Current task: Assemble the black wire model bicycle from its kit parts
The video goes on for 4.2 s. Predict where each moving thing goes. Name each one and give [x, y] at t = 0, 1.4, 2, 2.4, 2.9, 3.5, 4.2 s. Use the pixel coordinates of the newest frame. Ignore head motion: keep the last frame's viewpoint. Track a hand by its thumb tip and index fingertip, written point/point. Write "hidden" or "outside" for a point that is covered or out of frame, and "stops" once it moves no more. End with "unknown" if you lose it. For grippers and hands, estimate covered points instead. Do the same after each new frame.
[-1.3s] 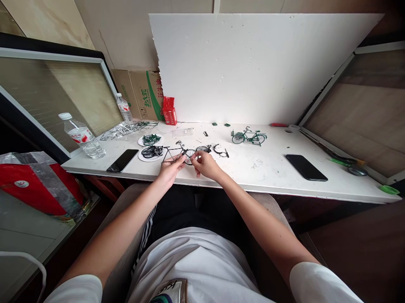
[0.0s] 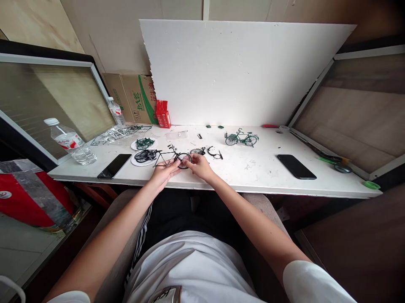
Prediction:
small curved black fender: [217, 156] hidden hidden [214, 152] [212, 147] [193, 151] [184, 153]
right hand: [181, 160]/[185, 162] [218, 156]/[216, 158] [219, 156]/[217, 158] [218, 152]/[216, 154] [209, 145]/[209, 149] [194, 153]/[191, 156] [185, 155]/[191, 162]

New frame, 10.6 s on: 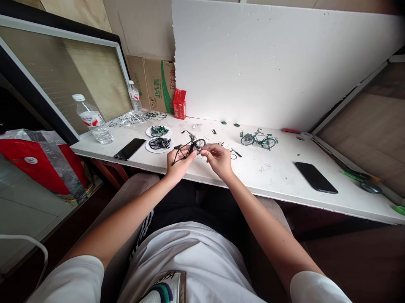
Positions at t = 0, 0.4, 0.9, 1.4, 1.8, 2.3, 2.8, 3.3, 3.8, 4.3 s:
left hand: [198, 151]/[195, 148] [197, 150]/[193, 147] [197, 151]/[192, 148] [198, 151]/[193, 148] [200, 153]/[193, 149] [200, 154]/[198, 147] [201, 153]/[203, 149] [198, 152]/[197, 147] [194, 149]/[195, 145] [197, 152]/[197, 148]
right hand: [201, 151]/[201, 151] [200, 151]/[200, 153] [200, 153]/[200, 154] [200, 152]/[200, 155] [201, 151]/[206, 162] [201, 153]/[201, 160] [200, 152]/[204, 164] [199, 152]/[200, 156] [198, 151]/[198, 151] [200, 152]/[202, 159]

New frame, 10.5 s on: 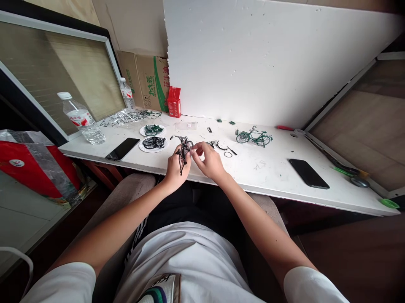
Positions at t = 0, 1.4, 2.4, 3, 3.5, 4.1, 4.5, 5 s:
black model bicycle frame with front wheel: [184, 152] [183, 153] [186, 149] [184, 154] [190, 161] [189, 157] stops
left hand: [191, 152]/[191, 148] [193, 152]/[192, 144] [197, 154]/[193, 143] [181, 142]/[192, 157] [191, 149]/[197, 155] [192, 151]/[198, 150] [191, 154]/[196, 151] [191, 153]/[191, 140]
right hand: [192, 151]/[194, 152] [192, 151]/[193, 154] [196, 147]/[196, 145] [194, 149]/[192, 140] [195, 148]/[196, 129] [195, 148]/[195, 144] stops

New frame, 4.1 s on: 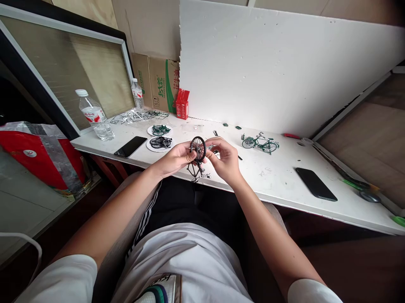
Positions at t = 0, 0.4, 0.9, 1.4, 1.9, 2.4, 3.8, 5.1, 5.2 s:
left hand: [201, 153]/[205, 152] [200, 156]/[204, 153] [200, 155]/[199, 142] [205, 161]/[203, 143] [202, 157]/[199, 141] [202, 158]/[197, 142] [202, 159]/[198, 142] [199, 160]/[197, 151] [199, 160]/[196, 152]
right hand: [203, 150]/[203, 146] [203, 150]/[202, 151] [204, 148]/[201, 149] [204, 147]/[204, 161] [203, 151]/[203, 155] [206, 148]/[204, 153] [205, 152]/[202, 156] stops

